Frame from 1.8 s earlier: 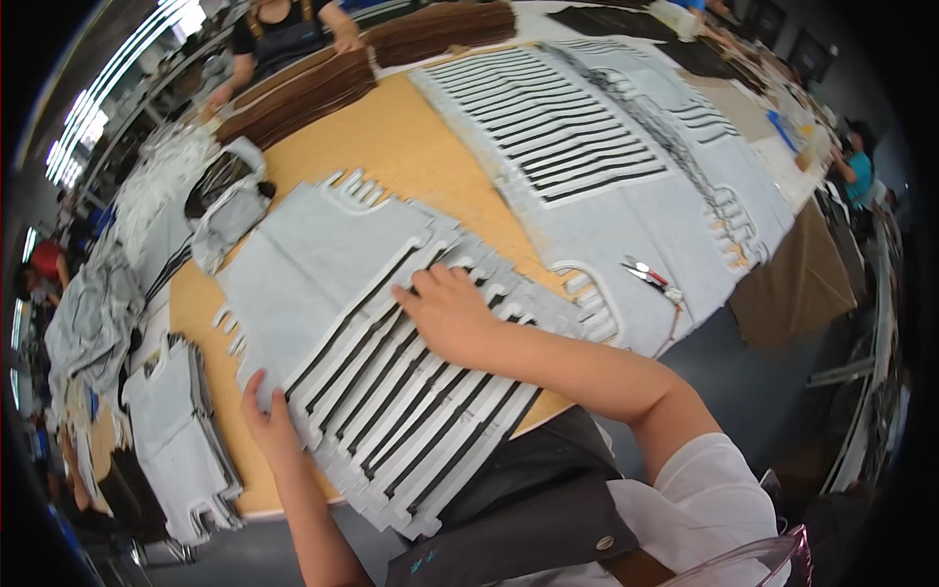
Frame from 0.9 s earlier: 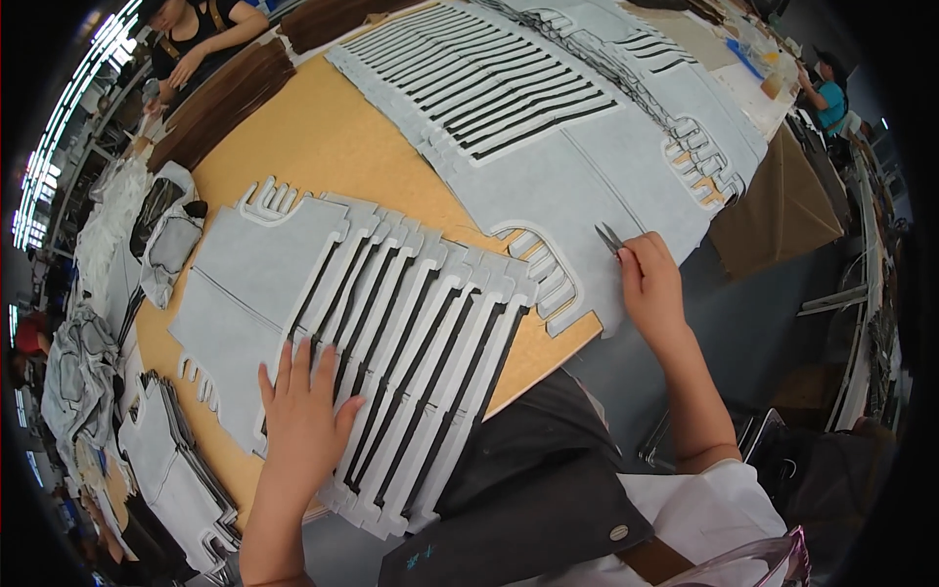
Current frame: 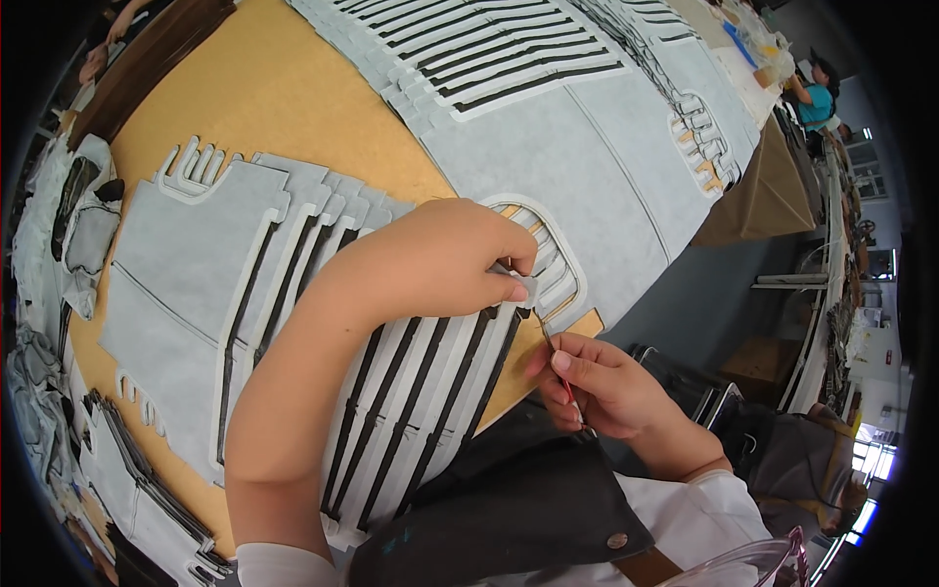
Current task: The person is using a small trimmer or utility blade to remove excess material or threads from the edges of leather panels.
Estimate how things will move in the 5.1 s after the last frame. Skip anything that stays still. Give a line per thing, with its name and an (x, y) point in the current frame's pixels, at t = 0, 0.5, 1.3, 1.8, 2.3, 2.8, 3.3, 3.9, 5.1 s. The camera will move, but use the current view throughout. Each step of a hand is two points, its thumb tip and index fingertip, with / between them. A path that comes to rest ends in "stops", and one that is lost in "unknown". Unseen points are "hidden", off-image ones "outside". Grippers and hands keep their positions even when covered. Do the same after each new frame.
red-handled thread snips: (559, 370) (539, 360) (535, 349) (530, 352) (530, 352) (530, 350) (530, 350) (532, 373) (507, 371)
fanned stack of gray leather panels with black strips: (302, 335) (306, 333) (304, 335) (302, 338) (303, 336) (300, 336) (299, 336) (295, 336) (255, 361)
left hand: (515, 299)/(504, 278) (515, 290)/(506, 273) (514, 288)/(504, 273) (512, 289)/(502, 272) (510, 288)/(502, 271) (513, 289)/(502, 270) (511, 285)/(500, 268) (492, 268)/(488, 251) (501, 296)/(484, 256)
right hand: (557, 353)/(535, 375) (538, 345)/(517, 380) (533, 342)/(516, 371) (527, 347)/(510, 372) (530, 345)/(514, 374) (530, 344)/(514, 373) (531, 344)/(516, 373) (540, 345)/(497, 348) (540, 335)/(497, 314)

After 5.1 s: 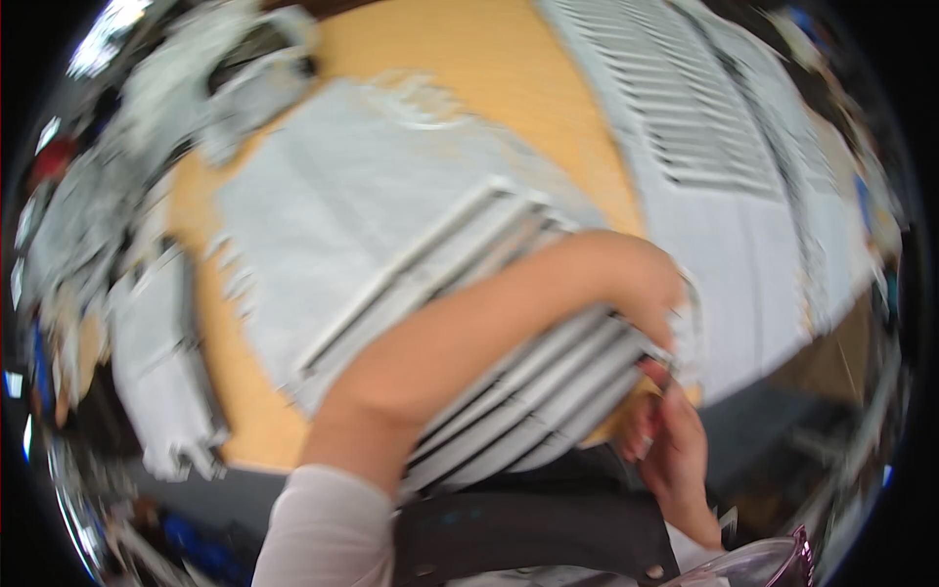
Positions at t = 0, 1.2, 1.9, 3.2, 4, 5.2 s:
red-handled thread snips: (656, 408) hidden (649, 396) (669, 389) (665, 388) (663, 394)
fanned stack of gray leather panels with black strips: (418, 286) (459, 258) (464, 268) (519, 283) (520, 284) (512, 288)
left hand: (667, 351)/(661, 314) (677, 284)/(701, 285) (672, 329)/(682, 311) (684, 331)/(683, 315) stops
right hand: (687, 393)/(657, 363) (660, 382)/(632, 402) (657, 390)/(633, 394) (673, 382)/(641, 398) stops

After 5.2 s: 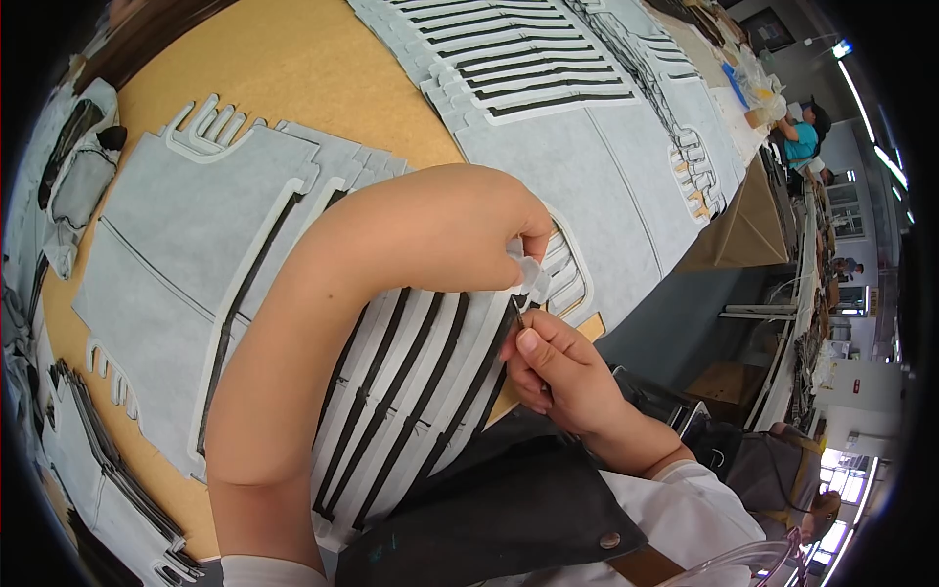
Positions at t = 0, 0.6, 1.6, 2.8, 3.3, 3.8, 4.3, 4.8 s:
red-handled thread snips: (528, 340) (551, 350) (538, 296) (533, 299) (523, 315) (514, 311) (515, 313) (510, 303)
fanned stack of gray leather panels with black strips: (301, 311) (286, 312) (283, 306) stops
left hand: (516, 273)/(511, 251) (478, 251)/(483, 228) (487, 253)/(471, 237) (489, 242)/(491, 233) stops
right hand: (526, 330)/(508, 360) (558, 337)/(522, 329) (493, 293)/(502, 263) (497, 294)/(509, 264) (503, 311)/(504, 283) (497, 300)/(498, 270) (515, 315)/(504, 333) (507, 288)/(502, 337)

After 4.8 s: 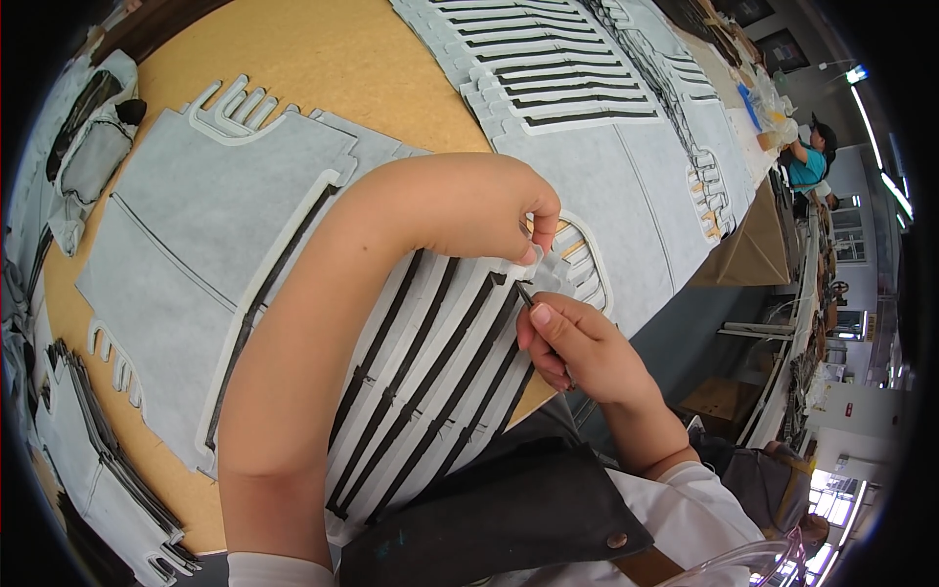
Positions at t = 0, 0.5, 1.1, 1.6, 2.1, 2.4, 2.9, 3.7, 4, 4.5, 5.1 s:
red-handled thread snips: (540, 317) (535, 318) (536, 331) (540, 338) (515, 328) (511, 326) (506, 325) (506, 323) (506, 323) (512, 336) (532, 336)
fanned stack of gray leather panels with black strips: (311, 301) (312, 301) (310, 300) (309, 298) (309, 298) (308, 297) (308, 299) (309, 299) (309, 299) (312, 305) (330, 299)
left hand: (527, 255)/(526, 244) (528, 256)/(527, 245) (524, 252)/(525, 240) (491, 258)/(494, 234) (503, 260)/(492, 234) (503, 257)/(491, 234) (504, 255)/(493, 235) (504, 254)/(491, 235) (503, 253)/(490, 234) (503, 233)/(493, 214) (468, 211)/(480, 196)
right hand: (539, 303)/(528, 349) (532, 305)/(525, 349) (537, 316)/(523, 354) (541, 310)/(496, 299) (512, 304)/(487, 338) (508, 302)/(483, 333) (502, 303)/(479, 333) unknown

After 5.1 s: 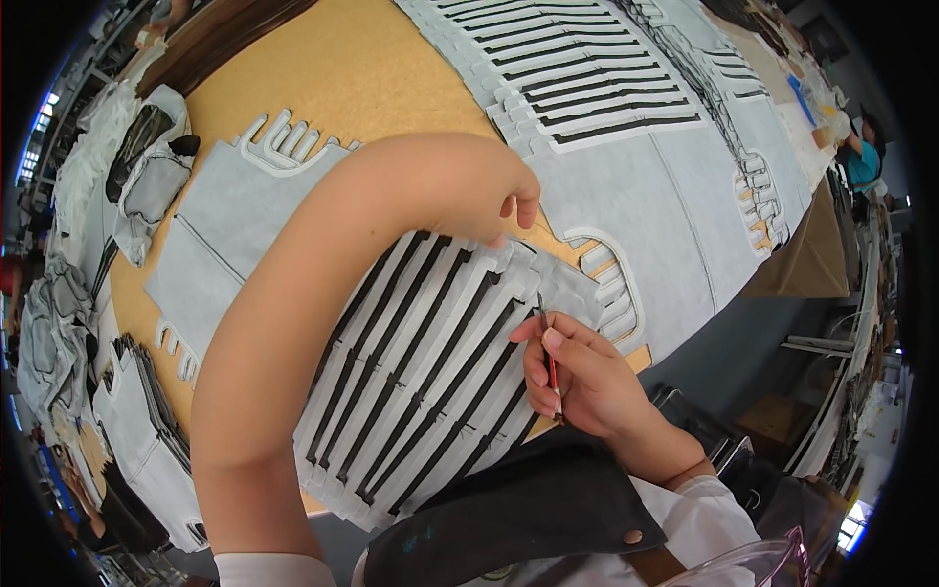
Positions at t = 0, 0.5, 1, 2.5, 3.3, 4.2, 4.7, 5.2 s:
red-handled thread snips: (550, 355) (530, 335) (508, 330) (513, 343) (479, 302) (472, 293) (474, 293) (490, 288)
fanned stack of gray leather panels with black strips: (367, 316) (344, 292) (331, 285) (330, 285) (319, 279) stops
left hand: (491, 236)/(505, 220) (478, 264)/(480, 241) (489, 258)/(479, 247) (481, 245)/(466, 225) (457, 233)/(451, 220) (458, 228)/(447, 220) (460, 227)/(452, 218) (435, 194)/(439, 184)
right hand: (550, 328)/(519, 341) (526, 316)/(507, 285) (503, 311)/(484, 314) (498, 332)/(481, 319) (476, 281)/(457, 308) (468, 272)/(452, 310) (469, 273)/(456, 309) (482, 252)/(471, 242)

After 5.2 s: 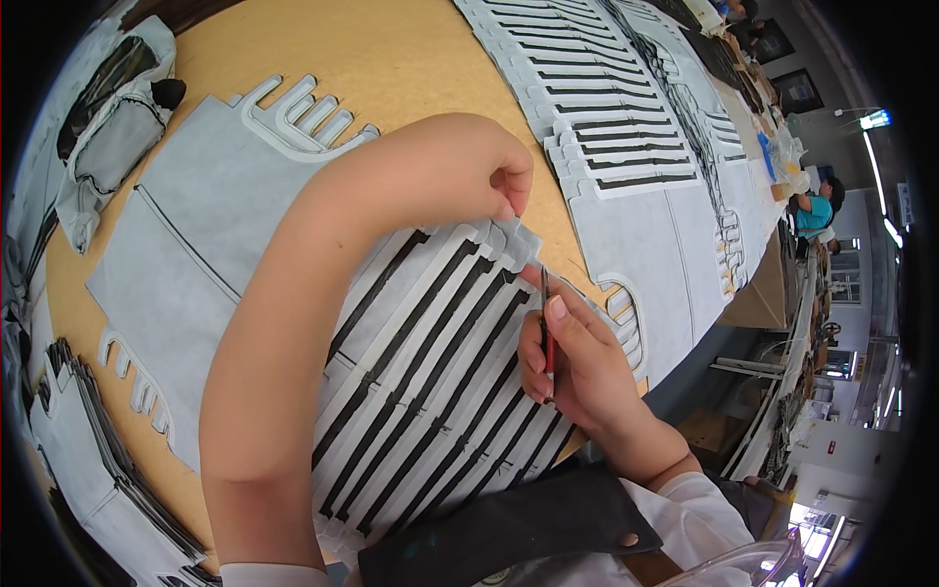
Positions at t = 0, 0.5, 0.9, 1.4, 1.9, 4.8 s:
red-handled thread snips: (547, 329) (520, 325) (518, 316) (519, 315) (542, 331) hidden
left hand: (501, 222)/(502, 210) (514, 249)/(497, 234) (517, 248)/(499, 233) (517, 245)/(499, 230) (506, 232)/(506, 214) (489, 230)/(469, 220)
right hand: (557, 295)/(517, 276) (520, 296)/(488, 328) (519, 290)/(491, 326) (518, 289)/(493, 323) (539, 306)/(497, 324) unknown

